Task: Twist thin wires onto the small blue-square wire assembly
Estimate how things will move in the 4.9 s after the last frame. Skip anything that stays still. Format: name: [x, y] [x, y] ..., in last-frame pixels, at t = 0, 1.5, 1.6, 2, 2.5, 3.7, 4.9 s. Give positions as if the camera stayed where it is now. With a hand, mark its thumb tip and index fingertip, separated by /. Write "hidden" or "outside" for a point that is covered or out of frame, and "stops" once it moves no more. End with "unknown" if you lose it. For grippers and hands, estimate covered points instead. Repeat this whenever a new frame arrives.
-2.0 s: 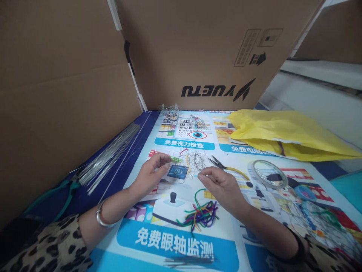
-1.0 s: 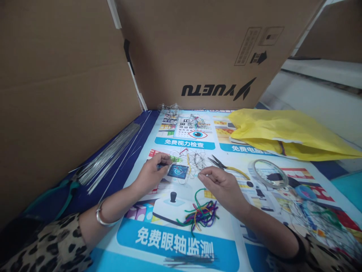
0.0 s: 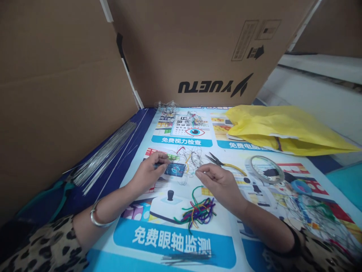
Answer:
right hand: [198, 173]/[198, 177] [196, 179]/[196, 182] [196, 179]/[196, 182] [195, 181]/[195, 184] [195, 184]/[193, 186] [194, 188]/[190, 190] [193, 188]/[189, 190]

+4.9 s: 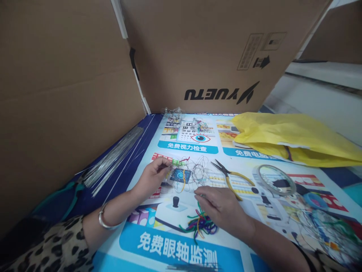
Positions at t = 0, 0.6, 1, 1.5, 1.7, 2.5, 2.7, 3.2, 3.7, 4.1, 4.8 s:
left hand: [171, 167]/[171, 167] [171, 167]/[171, 167] [171, 168]/[171, 168] [171, 169]/[172, 169] [172, 169]/[172, 169] [170, 168]/[173, 166] [170, 168]/[174, 165] [170, 169]/[175, 165] [170, 169]/[175, 165] [170, 169]/[178, 165] [174, 173]/[174, 161]
right hand: [198, 196]/[194, 197] [198, 196]/[194, 196] [198, 195]/[194, 196] [200, 193]/[197, 193] [201, 192]/[198, 193] [201, 191]/[198, 192] [201, 191]/[198, 192] [200, 192]/[197, 192] [200, 192]/[197, 193] [200, 192]/[197, 192] [201, 189]/[200, 190]

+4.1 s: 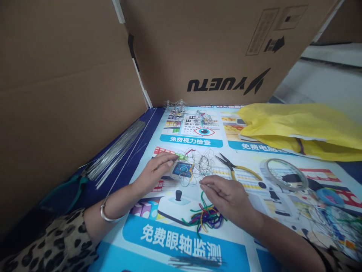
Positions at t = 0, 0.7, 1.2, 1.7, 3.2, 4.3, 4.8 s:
left hand: [172, 162]/[180, 158] [176, 167]/[176, 155] [175, 185]/[176, 177] [181, 185]/[184, 176] [194, 196]/[194, 177] [207, 217]/[200, 178] [206, 221]/[199, 176]

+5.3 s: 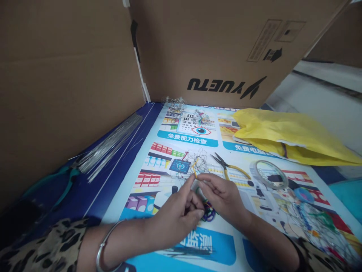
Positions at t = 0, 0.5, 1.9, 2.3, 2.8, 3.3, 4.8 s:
silver wire assembly with red and yellow ties: [198, 165] [200, 161] [201, 164] [195, 151] [194, 154] [195, 154] [195, 166]
green string: [199, 191] [199, 191] [199, 191] [199, 191] [196, 198] [205, 174] [194, 165]
left hand: [201, 213]/[195, 171] [208, 200]/[199, 169] [197, 166]/[193, 173] [188, 152]/[184, 157] [188, 154]/[186, 160] [184, 156]/[186, 158] [191, 161]/[192, 162]
right hand: [201, 184]/[195, 180] [204, 181]/[196, 170] [229, 170]/[217, 165] [234, 165]/[225, 163] [199, 192]/[200, 196] [214, 176]/[210, 173] [197, 157]/[195, 160]

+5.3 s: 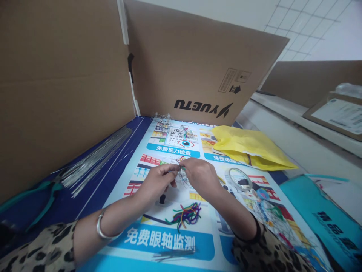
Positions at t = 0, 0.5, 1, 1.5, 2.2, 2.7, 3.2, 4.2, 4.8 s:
left hand: [177, 171]/[181, 169] [179, 173]/[182, 163] [179, 174]/[184, 167] [174, 177]/[180, 179] [163, 170]/[169, 170] [176, 166]/[165, 174] [177, 172]/[177, 174] [174, 166]/[172, 169] [170, 167]/[171, 169]
right hand: [187, 166]/[181, 167] [186, 167]/[181, 161] [186, 168]/[180, 159] [184, 168]/[178, 163] [186, 170]/[181, 170] [183, 170]/[184, 174] [182, 173]/[182, 175] [182, 174]/[178, 176] [179, 174]/[173, 177]

